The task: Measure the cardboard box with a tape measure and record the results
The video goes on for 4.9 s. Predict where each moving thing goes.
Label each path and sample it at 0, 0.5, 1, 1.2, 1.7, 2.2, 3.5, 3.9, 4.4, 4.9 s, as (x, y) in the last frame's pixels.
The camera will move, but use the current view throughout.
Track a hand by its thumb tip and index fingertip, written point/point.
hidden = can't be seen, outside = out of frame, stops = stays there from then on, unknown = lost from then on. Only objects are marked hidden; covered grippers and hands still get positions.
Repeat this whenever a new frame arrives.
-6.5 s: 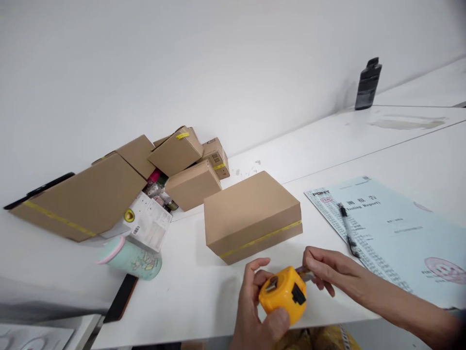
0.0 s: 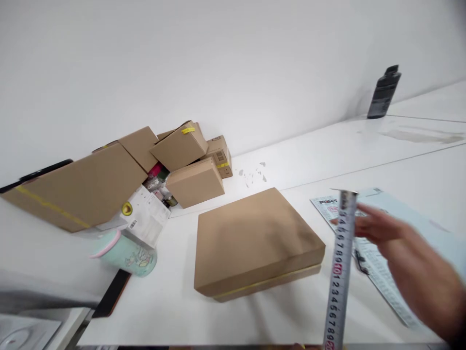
yellow tape measure: (341, 267) outside (225, 268) (229, 245) (225, 242) stops
black and clear pen: (359, 258) (359, 258) (362, 241) (369, 245) (462, 225) (437, 224) (415, 210) (413, 210) stops
right hand: (370, 238)/(348, 205) (385, 340)/(368, 320) (348, 226)/(357, 228) (352, 229)/(343, 227) (410, 210)/(398, 227) (368, 226)/(375, 229) (372, 233)/(389, 245) stops

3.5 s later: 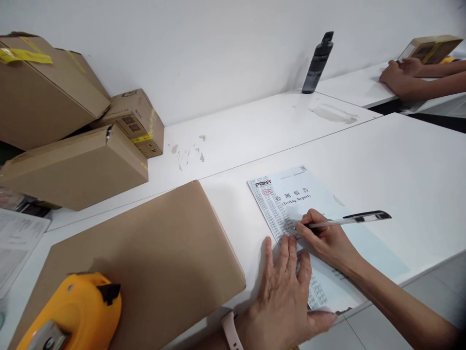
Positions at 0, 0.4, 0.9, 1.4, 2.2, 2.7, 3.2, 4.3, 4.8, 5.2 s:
black and clear pen: (342, 221) (341, 221) (342, 219) (340, 218) (340, 219) (343, 219) (344, 219) (343, 219) (343, 246) (291, 272)
left hand: (347, 322)/(305, 250) (345, 318)/(306, 250) (346, 320)/(305, 251) (346, 319)/(306, 251) (345, 320)/(306, 251) (345, 319)/(306, 251) (345, 319)/(306, 251) (345, 319)/(306, 251) (344, 317)/(306, 250) outside
right hand: (293, 223)/(304, 232) (294, 224)/(305, 233) (294, 221)/(305, 232) (296, 222)/(306, 232) (295, 221)/(308, 231) (296, 221)/(308, 230) (297, 220)/(308, 229) (299, 221)/(309, 229) (306, 211)/(299, 208) (311, 214)/(296, 199)

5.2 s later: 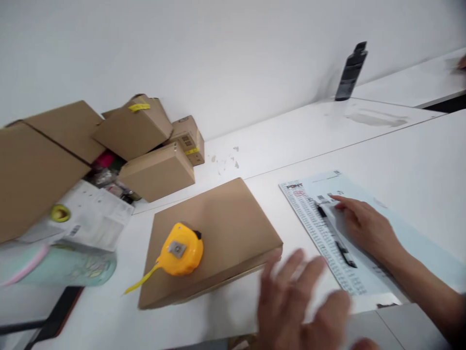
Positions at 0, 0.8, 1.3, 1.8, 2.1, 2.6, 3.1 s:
yellow tape measure: (181, 251) (248, 344) (159, 294) (122, 259) (132, 254) stops
left hand: (355, 331)/(340, 293) outside/(225, 295) outside/(147, 265) (96, 266)/(115, 270) (105, 255)/(124, 259) (115, 248)/(132, 245) (98, 256)/(129, 247)
right hand: (345, 213)/(329, 199) (286, 296)/(261, 325) (277, 222)/(277, 231) (246, 198)/(257, 208) (242, 200)/(247, 202) stops

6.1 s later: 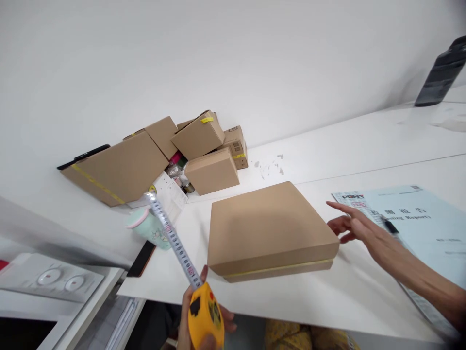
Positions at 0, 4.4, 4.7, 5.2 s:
yellow tape measure: hidden hidden (321, 294) (309, 262)
black and clear pen: (390, 227) (390, 227) (421, 254) (370, 231)
flat brown cardboard box: (269, 230) (269, 230) (256, 229) (240, 226)
right hand: (342, 211)/(323, 203) (420, 250)/(419, 260) (414, 233)/(398, 226) (408, 225)/(385, 226)

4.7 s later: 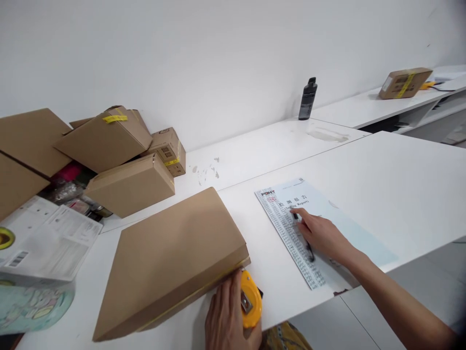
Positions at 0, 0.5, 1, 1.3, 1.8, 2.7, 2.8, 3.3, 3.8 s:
yellow tape measure: (248, 299) (236, 271) stops
black and clear pen: (303, 236) (277, 224) (344, 201) (332, 211) (331, 214) stops
flat brown cardboard box: (173, 261) (161, 257) (159, 254) stops
left hand: (243, 315)/(238, 271) (236, 278)/(226, 250) (282, 296)/(268, 260) (344, 280)/(308, 242) (342, 275)/(306, 237) stops
right hand: (299, 220)/(292, 215) (297, 212)/(286, 216) (318, 207)/(316, 211) (297, 216)/(301, 224) (297, 219)/(307, 227) stops

